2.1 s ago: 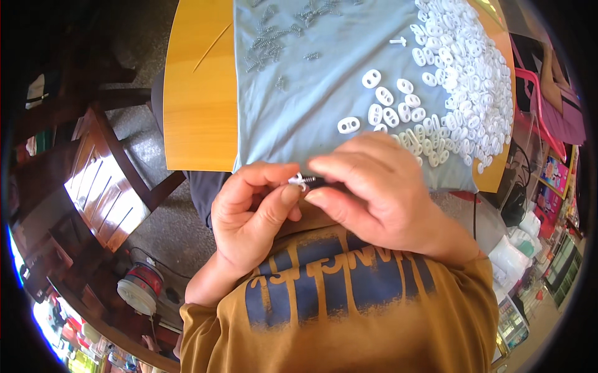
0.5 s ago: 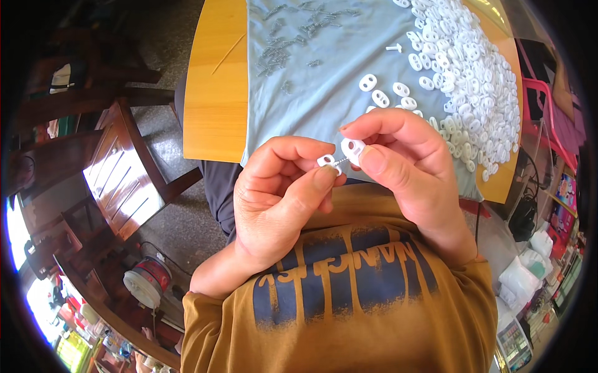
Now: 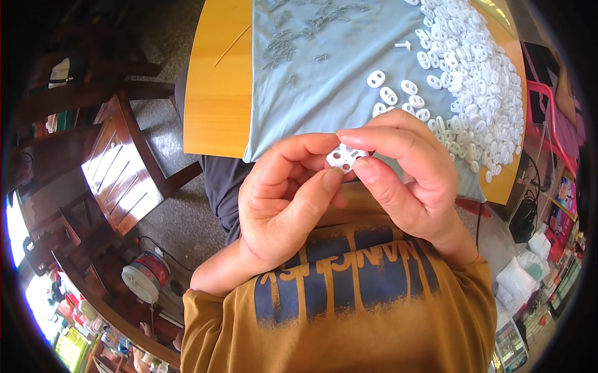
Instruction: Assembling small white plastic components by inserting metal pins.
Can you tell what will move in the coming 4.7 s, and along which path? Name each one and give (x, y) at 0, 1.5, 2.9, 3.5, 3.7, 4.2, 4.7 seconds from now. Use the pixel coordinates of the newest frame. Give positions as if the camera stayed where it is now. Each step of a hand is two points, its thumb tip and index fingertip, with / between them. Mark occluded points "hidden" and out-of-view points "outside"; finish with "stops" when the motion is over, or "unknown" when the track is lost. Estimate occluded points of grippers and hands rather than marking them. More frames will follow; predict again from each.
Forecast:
white plastic cord-lock plunger: (336, 159) (342, 175) (354, 186) hidden hidden hidden hidden
white oval two-hole cord-lock housing: (351, 153) (349, 159) (356, 194) (351, 183) (357, 171) (313, 114) hidden
left hand: (331, 174)/(333, 139) (332, 187)/(333, 137) (345, 205)/(345, 163) (347, 191)/(339, 167) (345, 184)/(339, 160) (298, 123)/(303, 95) outside
right hand: (362, 166)/(348, 138) (364, 172)/(339, 145) (355, 211)/(334, 165) (358, 197)/(338, 162) (360, 185)/(340, 150) (355, 173)/(356, 138) (329, 201)/(316, 184)

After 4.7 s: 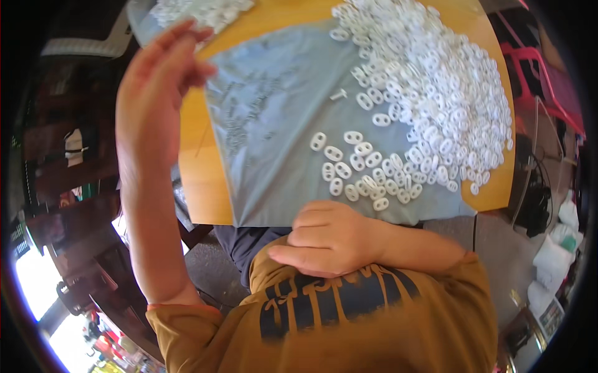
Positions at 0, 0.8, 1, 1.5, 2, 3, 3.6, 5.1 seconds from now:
white plastic cord-lock plunger: hidden hidden hidden hidden hidden (303, 280) (316, 279) (319, 292)
left hand: (189, 45)/(199, 29) (353, 196)/(384, 163) (345, 191)/(380, 159) (396, 151)/(412, 139) (385, 147)/(397, 141) (291, 278)/(296, 277) (311, 283)/(322, 271) (313, 294)/(318, 284)
right hand: (298, 255)/(280, 246) (289, 260)/(290, 256) (287, 259)/(289, 256) (279, 251)/(272, 251) (282, 255)/(272, 253) outside outside unknown

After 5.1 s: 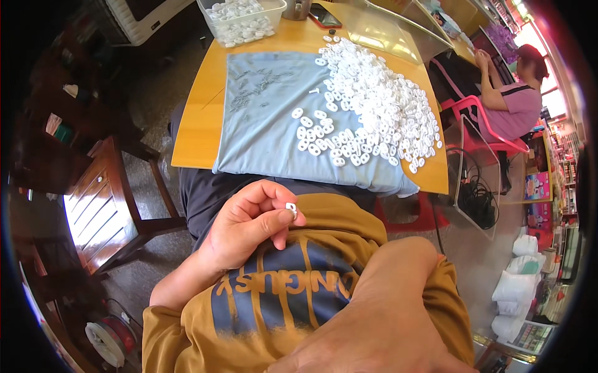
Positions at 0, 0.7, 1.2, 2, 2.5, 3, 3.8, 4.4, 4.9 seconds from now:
white plastic cord-lock plunger: (292, 210) (286, 203) (291, 209) (273, 195) (283, 196) (279, 192) (256, 180) (265, 184) (241, 173)
left hand: (285, 213)/(292, 200) (281, 207)/(285, 195) (285, 211)/(291, 200) (263, 195)/(264, 186) (272, 202)/(282, 188) (270, 193)/(277, 175) (248, 177)/(251, 172) (259, 181)/(262, 176) (235, 176)/(233, 166)

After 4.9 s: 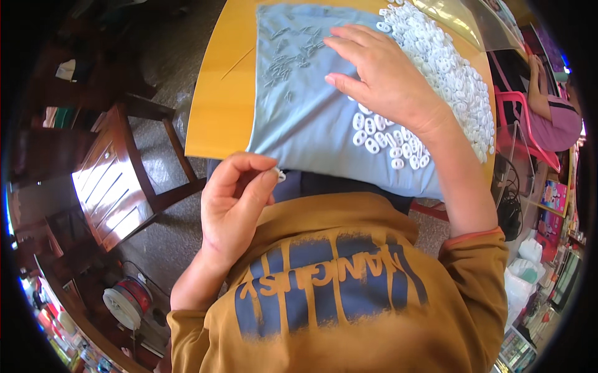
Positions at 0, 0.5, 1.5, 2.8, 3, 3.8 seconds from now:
white plastic cord-lock plunger: (279, 174) (307, 151) (308, 144) (321, 87) (320, 86) (315, 83)
small metal spring: hidden hidden (309, 42) (320, 75) stops
left hand: (271, 178)/(269, 163) (297, 158)/(297, 142) (298, 150)/(300, 133) (315, 100)/(310, 84) (315, 93)/(312, 78) (308, 85)/(303, 70)
right hand: (336, 75)/(336, 44) (351, 110)/(325, 58) (320, 42)/(322, 40) (332, 83)/(325, 61) (331, 81)/(324, 57) (337, 78)/(333, 57)

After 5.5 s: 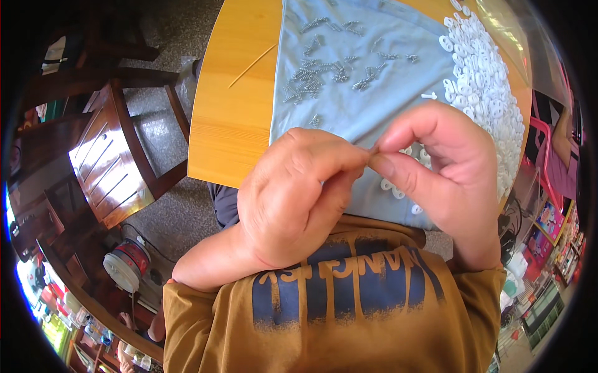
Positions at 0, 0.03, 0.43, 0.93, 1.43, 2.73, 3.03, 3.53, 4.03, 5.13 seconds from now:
white plastic cord-lock plunger: (365, 160) (365, 160) (356, 157) (335, 162) (365, 152) (367, 155) (367, 163) (368, 168) (392, 166) (393, 158)
small metal spring: (372, 152) (372, 154) (372, 157) hidden hidden hidden (377, 167) (379, 169) (404, 167) (403, 162)
white oval two-hole cord-lock housing: (449, 90) (449, 90) (449, 90) (449, 90) (449, 90) (449, 90) (449, 90) (459, 116) (491, 146) (456, 154)
left hand: (342, 165)/(348, 146) (343, 165)/(345, 144) (346, 158)/(332, 128) (324, 172)/(316, 148) (353, 157)/(341, 119) (361, 161)/(357, 158) (363, 167)/(360, 160) (359, 168)/(359, 160) (378, 161)/(381, 149) (385, 163)/(382, 153)
right hand: (383, 164)/(386, 145) (381, 166)/(384, 145) (383, 176)/(379, 144) (348, 168)/(360, 168) (384, 161)/(383, 160) (388, 171)/(387, 160) (450, 140)/(458, 136) (447, 126)/(446, 114) (455, 154)/(451, 131) (426, 171)/(422, 143)

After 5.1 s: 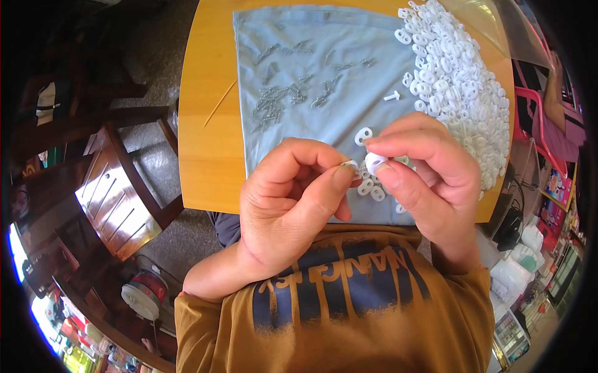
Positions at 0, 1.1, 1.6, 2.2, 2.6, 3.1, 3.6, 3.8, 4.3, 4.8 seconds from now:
white plastic cord-lock plunger: (350, 168) (355, 173) (364, 199) hidden hidden hidden hidden hidden hidden hidden
white oval two-hole cord-lock housing: (376, 163) (360, 159) (366, 189) (353, 211) (347, 200) hidden hidden hidden hidden hidden
white plastic cord-lock plunger: hidden hidden hidden hidden hidden hidden (408, 79) (410, 80) (344, 115) (332, 200)
left hand: (343, 174)/(340, 165) (341, 189)/(342, 133) (349, 216)/(347, 162) (338, 226)/(336, 194) (323, 210)/(327, 176) unknown
right hand: (384, 175)/(374, 149) (360, 191)/(352, 140) (363, 220)/(357, 168) (355, 220)/(345, 190) (342, 217)/(337, 174) (338, 238)/(330, 221) (325, 255)/(315, 242) (327, 250)/(316, 232) (353, 230)/(343, 207) (393, 78)/(393, 65)

